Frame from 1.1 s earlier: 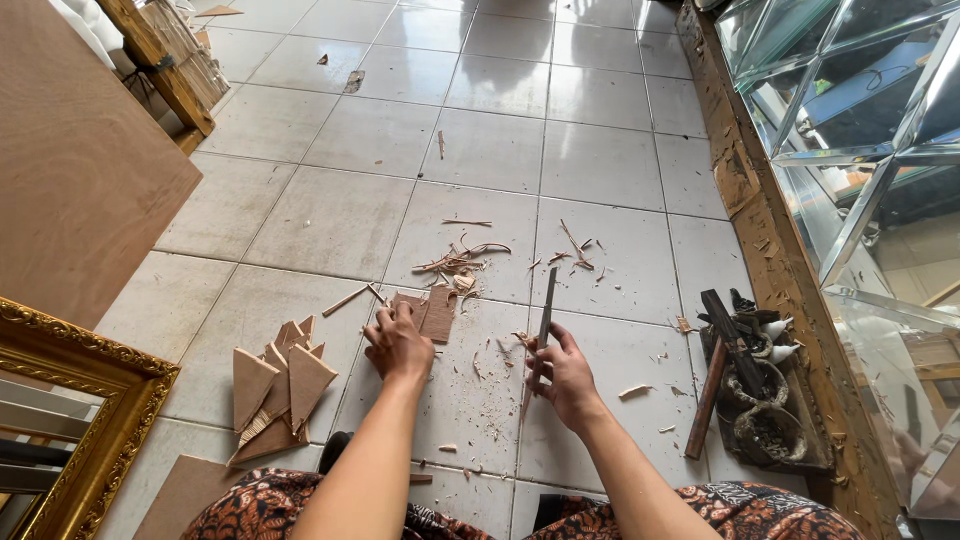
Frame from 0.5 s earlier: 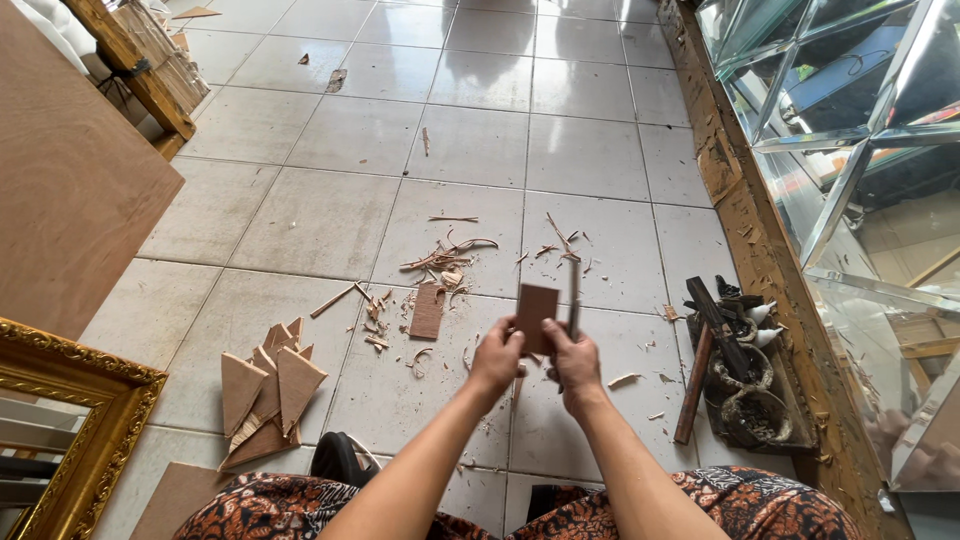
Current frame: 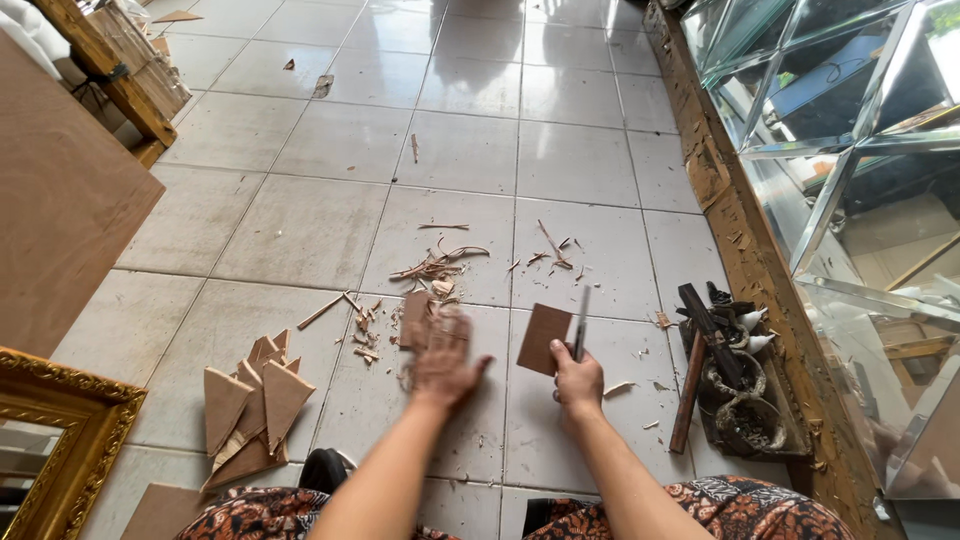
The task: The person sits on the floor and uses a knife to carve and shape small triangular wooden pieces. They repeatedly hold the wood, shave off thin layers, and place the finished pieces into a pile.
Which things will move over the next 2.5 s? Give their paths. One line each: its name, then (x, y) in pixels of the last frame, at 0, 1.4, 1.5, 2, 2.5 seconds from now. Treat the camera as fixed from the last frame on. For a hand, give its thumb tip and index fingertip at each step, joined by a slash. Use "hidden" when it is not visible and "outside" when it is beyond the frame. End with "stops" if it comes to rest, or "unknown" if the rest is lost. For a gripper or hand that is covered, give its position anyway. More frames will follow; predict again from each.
carving knife: (579, 336) (497, 381) (496, 383) (510, 373) (488, 354)
wide rectangular plywood piece: (543, 337) (483, 368) (482, 367) (480, 367) (470, 362)
narrow rectangular plywood piece: (414, 318) (341, 318) stops
left hand: (494, 354)/(465, 317) (478, 366)/(480, 355) (482, 366)/(482, 357) (461, 384)/(454, 369) (466, 400)/(462, 356)
right hand: (553, 344)/(555, 350) (494, 391)/(486, 391) (493, 392)/(484, 394) (508, 388)/(502, 392) (493, 370)/(499, 370)

